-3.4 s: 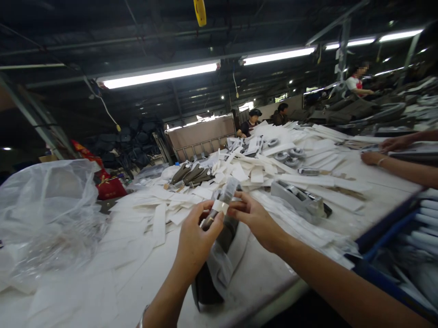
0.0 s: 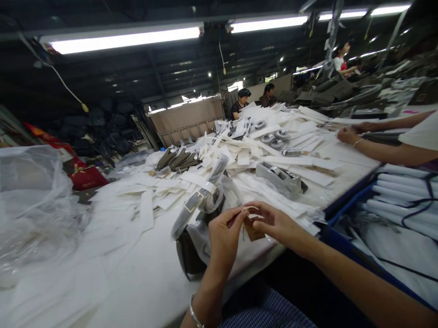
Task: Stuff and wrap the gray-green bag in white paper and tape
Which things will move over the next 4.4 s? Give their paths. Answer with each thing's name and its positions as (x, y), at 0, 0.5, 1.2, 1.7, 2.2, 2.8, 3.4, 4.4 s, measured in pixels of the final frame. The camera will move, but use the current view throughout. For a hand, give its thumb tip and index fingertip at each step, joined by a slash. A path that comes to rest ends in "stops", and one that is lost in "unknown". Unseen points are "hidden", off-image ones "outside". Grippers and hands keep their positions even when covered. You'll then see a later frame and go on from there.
brown and white hang tag with string: (254, 229) (264, 237) (251, 247) (243, 254) (223, 245) (202, 234) (192, 227) (188, 274)
left hand: (247, 211)/(247, 209) (224, 205)/(229, 211) (232, 212)/(237, 207) (177, 219)/(179, 210) (191, 218)/(195, 206) (156, 211)/(163, 201) (166, 226)/(163, 205) (195, 292)/(196, 276)
right hand: (252, 219)/(245, 207) (263, 226)/(257, 233) (236, 250)/(233, 217) (219, 228)/(218, 237) (196, 214)/(196, 220) (196, 241)/(195, 217) (189, 227)/(180, 223) (187, 210)/(177, 204)

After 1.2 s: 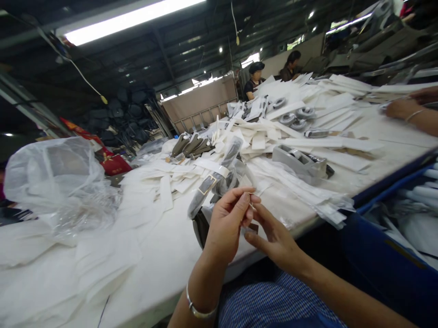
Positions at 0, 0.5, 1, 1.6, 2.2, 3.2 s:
gray-green bag with wrapped strap: (216, 194) (216, 194) (220, 205) (219, 203) (219, 207) (221, 208)
brown and white hang tag with string: (266, 231) (257, 237) (237, 227) (216, 216) (206, 208) (204, 250)
left hand: (247, 196)/(251, 191) (192, 201)/(193, 193) (205, 201)/(209, 190) (173, 193)/(179, 185) (182, 207)/(179, 188) (210, 265)/(211, 252)
right hand: (250, 232)/(247, 201) (233, 212)/(232, 219) (210, 198)/(211, 203) (210, 222)/(209, 200) (203, 209)/(195, 205) (201, 193)/(191, 187)

